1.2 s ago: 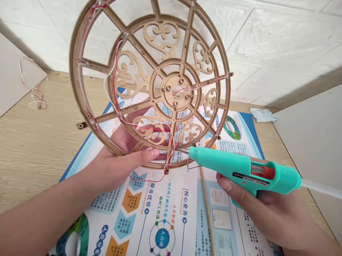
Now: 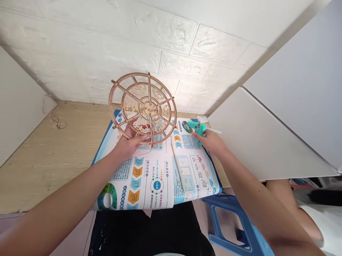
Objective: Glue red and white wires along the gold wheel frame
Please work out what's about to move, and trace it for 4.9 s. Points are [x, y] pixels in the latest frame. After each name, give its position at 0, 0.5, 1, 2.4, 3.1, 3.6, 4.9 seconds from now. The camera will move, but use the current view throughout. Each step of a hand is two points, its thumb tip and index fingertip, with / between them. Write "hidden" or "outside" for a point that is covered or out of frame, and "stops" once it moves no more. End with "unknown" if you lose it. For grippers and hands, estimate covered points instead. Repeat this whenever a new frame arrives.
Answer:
gold wheel frame with red and white wires: [148, 109] [150, 111] [149, 113] [114, 91] [131, 103] [154, 119] [153, 118]
teal hot glue gun: [199, 130] [192, 129] stops
thin wooden stick: [178, 167] [178, 167] [189, 131] [161, 136] [186, 125] [197, 130] [176, 138]
left hand: [152, 135]/[146, 116] [148, 135]/[144, 115] [150, 135]/[148, 119] [126, 122]/[119, 100] [134, 130]/[132, 109] [147, 140]/[150, 123] [149, 138]/[150, 124]
right hand: [194, 133]/[200, 139] [180, 160]/[172, 163] [173, 130]/[171, 130] [149, 134]/[157, 145] [174, 127]/[176, 118] [189, 123]/[173, 131] [167, 142]/[161, 133]

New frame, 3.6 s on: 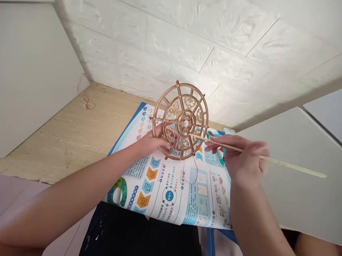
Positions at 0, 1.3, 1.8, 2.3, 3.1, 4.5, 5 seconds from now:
thin wooden stick: [251, 153] [209, 154] [207, 155] [207, 156] [207, 158] [206, 159] [206, 154]
left hand: [172, 144]/[178, 125] [172, 141]/[176, 125] [172, 141]/[176, 126] [172, 141]/[176, 125] [174, 140]/[180, 123] [176, 142]/[181, 139] unknown
right hand: [249, 143]/[211, 143] [192, 151]/[190, 140] [189, 153]/[188, 141] unknown

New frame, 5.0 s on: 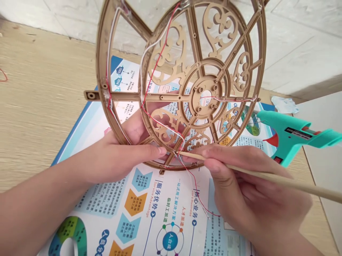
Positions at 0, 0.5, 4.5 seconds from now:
gold wheel frame with red and white wires: [197, 86] [199, 85] [187, 92]
thin wooden stick: [259, 175] [274, 190] [261, 206]
right hand: [199, 160]/[199, 165] [236, 180]/[213, 163] [199, 179]/[194, 190]

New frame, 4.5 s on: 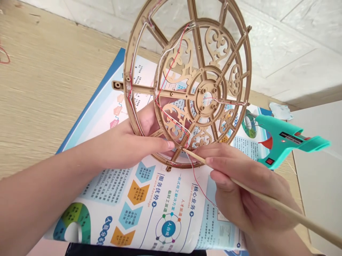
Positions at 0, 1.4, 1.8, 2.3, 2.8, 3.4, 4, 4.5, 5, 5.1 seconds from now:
gold wheel frame with red and white wires: [201, 91] [202, 90] [202, 89] [205, 90] [197, 107] [194, 124] [213, 132] stops
thin wooden stick: [259, 196] [306, 220] [287, 215] [326, 193] outside hidden hidden hidden hidden hidden
left hand: [184, 144]/[198, 104] [183, 146]/[189, 107] [186, 147]/[192, 106] [187, 147]/[189, 103] [194, 137]/[180, 114] unknown
right hand: [204, 173]/[200, 181] [229, 170]/[234, 184] [217, 167]/[211, 173] [277, 156]/[266, 177] unknown

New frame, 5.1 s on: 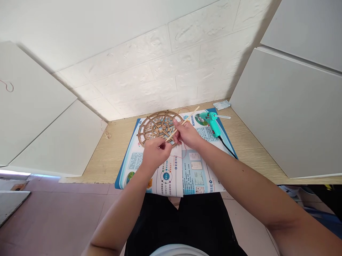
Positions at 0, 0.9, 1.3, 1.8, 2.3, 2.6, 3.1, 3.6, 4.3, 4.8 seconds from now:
thin wooden stick: [183, 124] [180, 126] [180, 127] [180, 127] [180, 125] [180, 126] [177, 129] stops
left hand: [166, 144]/[162, 152] [168, 145]/[168, 154] [167, 147]/[172, 154] [168, 146]/[172, 151] [167, 147]/[172, 151] [167, 146]/[170, 153] [168, 149]/[175, 151] [168, 149]/[174, 154] [166, 151]/[170, 149] [169, 149]/[171, 147]
right hand: [173, 118]/[178, 135] [172, 118]/[178, 136] [171, 117]/[179, 137] [172, 118]/[179, 136] [172, 118]/[179, 136] [171, 119]/[178, 136] [170, 119]/[179, 138] [169, 121]/[178, 138] [168, 121]/[179, 138] [166, 125]/[177, 141]

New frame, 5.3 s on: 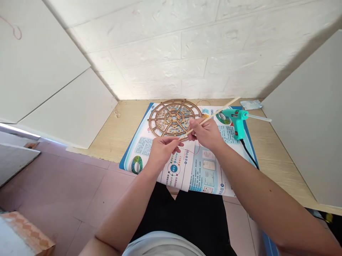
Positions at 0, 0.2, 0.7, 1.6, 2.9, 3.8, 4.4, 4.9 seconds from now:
gold wheel frame with red and white wires: [176, 118] [176, 118] [176, 118] [176, 118] [176, 118] [176, 118] [172, 112] [170, 109]
thin wooden stick: [208, 119] [205, 119] [197, 121] [198, 124] [196, 125] [201, 129] stops
left hand: [180, 140]/[183, 142] [179, 145]/[182, 149] [182, 153]/[177, 159] [183, 154]/[179, 161] [186, 149]/[187, 152] [145, 144]/[147, 134] [158, 124]/[152, 116] [173, 132]/[170, 113]
right hand: [187, 117]/[191, 138] [183, 122]/[189, 141] [179, 130]/[186, 146] [182, 128]/[189, 144] [182, 124]/[189, 141] [178, 128]/[178, 127] [187, 125]/[188, 119] [186, 126]/[185, 120]

